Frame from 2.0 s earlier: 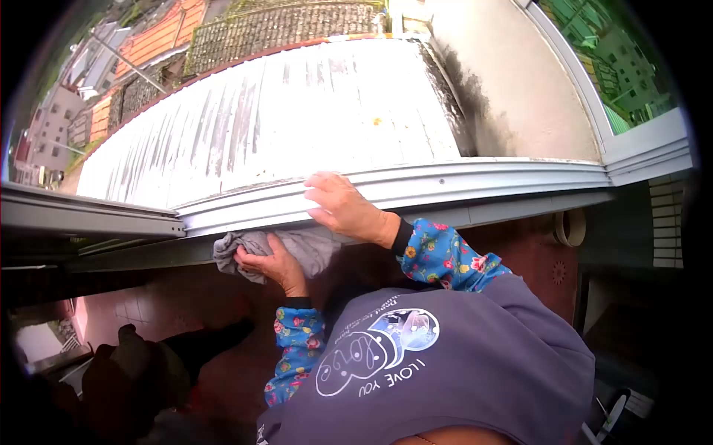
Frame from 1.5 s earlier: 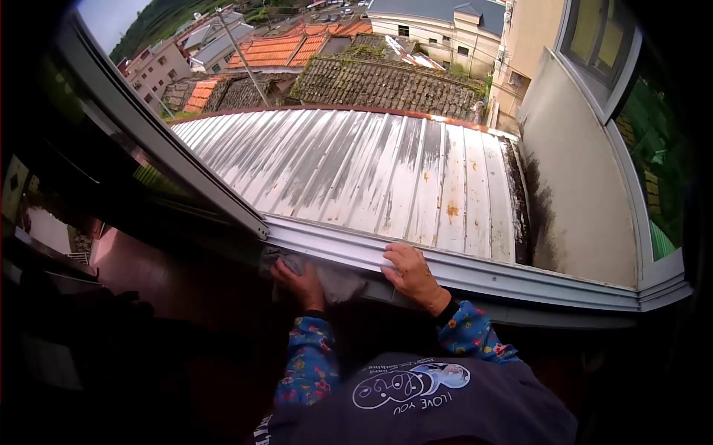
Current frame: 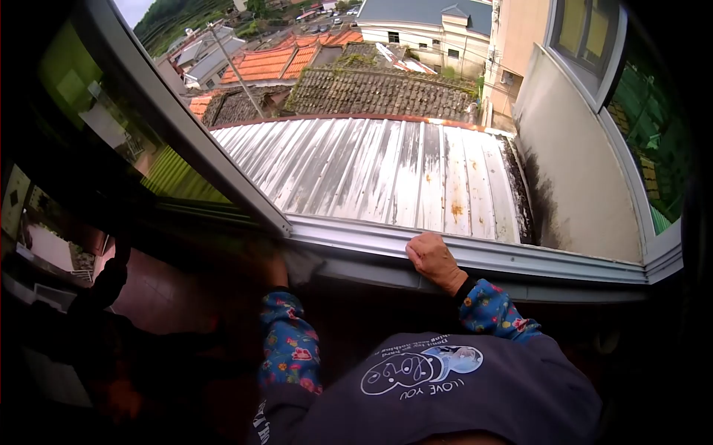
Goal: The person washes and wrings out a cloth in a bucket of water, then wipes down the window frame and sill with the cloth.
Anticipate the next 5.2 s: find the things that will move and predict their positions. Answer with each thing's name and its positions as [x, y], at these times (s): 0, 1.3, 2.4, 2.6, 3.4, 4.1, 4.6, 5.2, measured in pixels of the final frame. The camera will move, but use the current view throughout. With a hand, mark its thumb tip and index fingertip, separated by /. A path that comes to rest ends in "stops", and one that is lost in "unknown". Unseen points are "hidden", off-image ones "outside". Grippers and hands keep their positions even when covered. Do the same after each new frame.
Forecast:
grey cleaning cloth: [290, 263] [327, 281] [296, 268] [290, 265] [278, 251] [219, 241] [220, 250] [311, 274]
left hand: [274, 246]/[253, 239] [294, 252]/[274, 248] [238, 237]/[221, 232] [274, 251]/[250, 243] [262, 235]/[241, 230] [210, 235]/[195, 229] [206, 239]/[192, 235] [313, 267]/[292, 255]
right hand: [410, 249]/[413, 252] [277, 272]/[257, 248] [369, 260]/[373, 244] [371, 258]/[373, 244] [327, 231]/[327, 215] [438, 233]/[439, 228] [492, 247]/[488, 239] [486, 256]/[486, 253]

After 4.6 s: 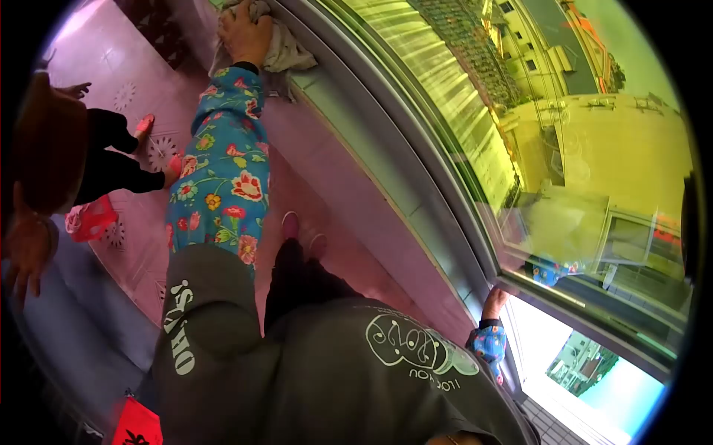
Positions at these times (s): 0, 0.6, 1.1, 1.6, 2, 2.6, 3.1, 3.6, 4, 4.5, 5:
grey cleaning cloth: [273, 47] [390, 184] [281, 57] outside outside outside [215, 22] [214, 21] [342, 179] [429, 339] [408, 362]
left hand: [269, 19]/[253, 2] [396, 177]/[394, 149] [277, 31]/[260, 11] outside outside outside [217, 9]/[191, 5] outside [374, 176]/[371, 152] [431, 347]/[442, 340] [401, 367]/[405, 345]
right hand: [500, 281]/[501, 272] [488, 279]/[488, 276] [494, 275]/[501, 268] [483, 253]/[490, 252] [468, 224]/[476, 225] [470, 233]/[479, 237] [476, 239]/[484, 245] [489, 317]/[488, 320] [436, 325]/[437, 318] [433, 362]/[437, 351] [417, 365]/[437, 349]

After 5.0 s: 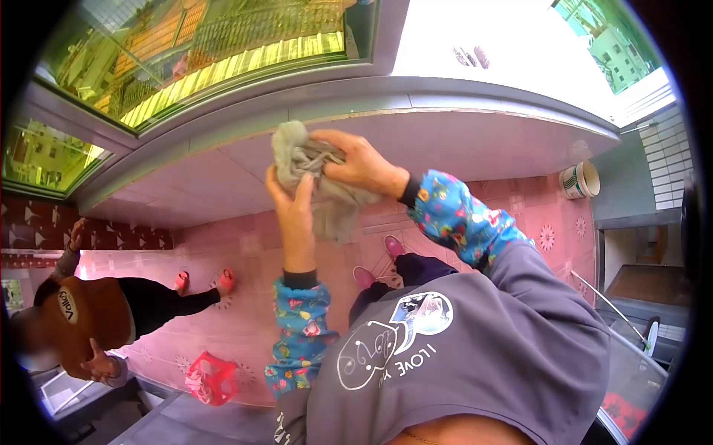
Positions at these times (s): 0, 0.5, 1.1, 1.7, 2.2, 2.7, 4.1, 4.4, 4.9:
grey cleaning cloth: [312, 172] [374, 102] [552, 96] [398, 76] [493, 80] [410, 80] [516, 54] [516, 60] [496, 88]
left hand: [299, 179]/[279, 165] [345, 244]/[337, 239] [428, 203]/[415, 195] [417, 209]/[407, 202] [409, 204]/[399, 198] [421, 154]/[408, 148] [525, 74]/[511, 69] [543, 89]/[536, 84] [525, 97]/[516, 92]
right hand: [331, 165]/[316, 136] [391, 103]/[381, 99] [559, 88]/[555, 77] [396, 72]/[388, 64] [498, 88]/[490, 84] [387, 70]/[378, 69] [507, 17]/[497, 17] [486, 37]/[478, 36] [452, 80]/[438, 64]

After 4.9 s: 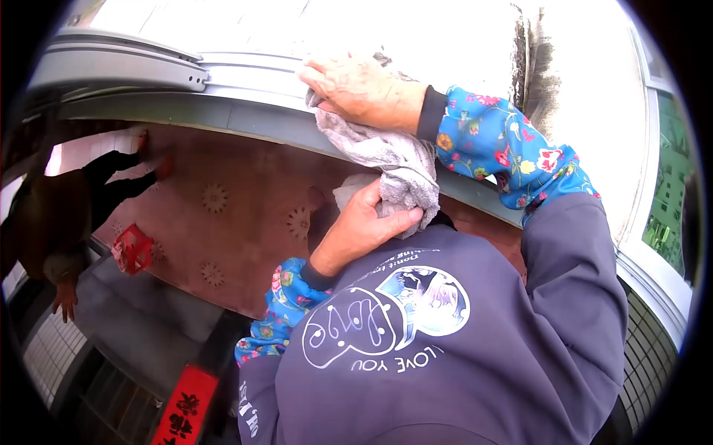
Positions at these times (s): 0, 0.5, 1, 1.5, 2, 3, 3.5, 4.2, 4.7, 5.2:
grey cleaning cloth: [384, 161] [525, 235] [535, 210] [297, 114] [289, 115] [566, 242] [564, 236] [428, 178] [548, 229] [592, 263]
left hand: [418, 214]/[420, 188] [507, 257]/[518, 238] [511, 258]/[524, 235] [281, 133]/[279, 93] [271, 126]/[263, 93] [576, 261]/[580, 235] [564, 269]/[569, 235] [444, 217]/[423, 171] [564, 263]/[559, 220] [599, 281]/[601, 260]
right hand: [328, 109]/[309, 77] [559, 211]/[569, 183] [567, 162]/[563, 153] [220, 42]/[210, 35] [215, 62]/[214, 58] [556, 187]/[551, 178] [566, 170]/[559, 158] [367, 105]/[361, 101] [515, 165]/[496, 155] [588, 221]/[584, 216]

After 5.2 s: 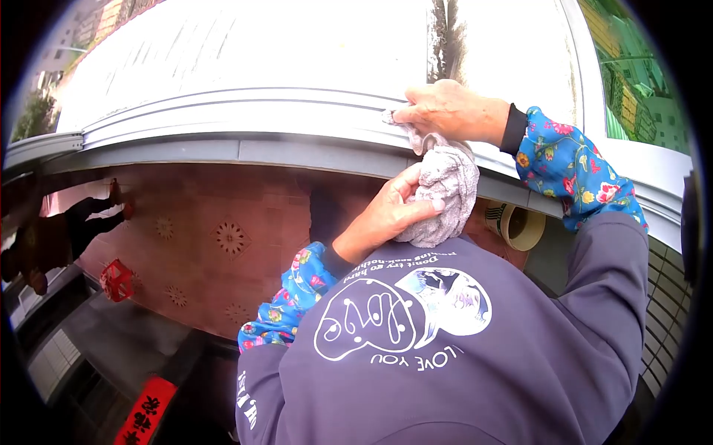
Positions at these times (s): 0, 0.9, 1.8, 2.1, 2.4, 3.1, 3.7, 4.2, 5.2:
grey cleaning cloth: [443, 184] [246, 159] [499, 219] [522, 230] [512, 229] [522, 246] [490, 232] [476, 228] [476, 228]
left hand: [443, 205]/[451, 168] [237, 185]/[230, 147] [504, 234]/[507, 202] [527, 244]/[531, 217] [520, 248]/[527, 226] [512, 269]/[520, 262] [481, 248]/[491, 242] [479, 236]/[489, 230] unknown
right hand: [418, 124]/[400, 118] [187, 127]/[190, 131] [481, 163]/[474, 160] [532, 181]/[522, 178] [548, 188]/[538, 183] [560, 220]/[560, 216] [544, 194]/[547, 204] [547, 198]/[549, 215] unknown

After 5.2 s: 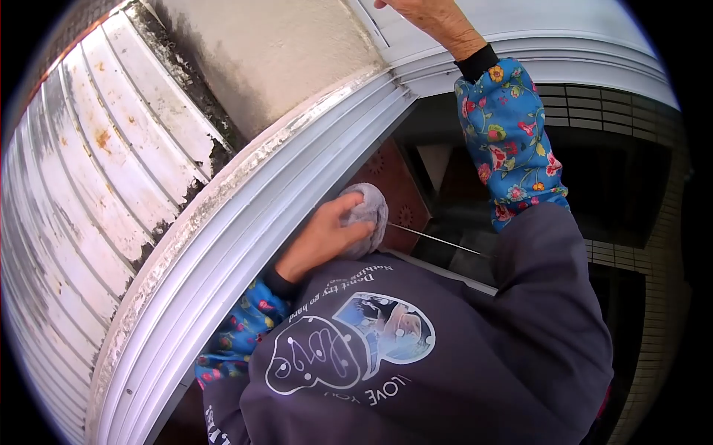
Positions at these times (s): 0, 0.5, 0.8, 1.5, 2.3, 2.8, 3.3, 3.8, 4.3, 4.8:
grey cleaning cloth: [362, 214] [362, 214] [370, 221] [373, 153] [367, 91] [390, 118] [380, 128] [380, 127] [378, 129] [429, 115]

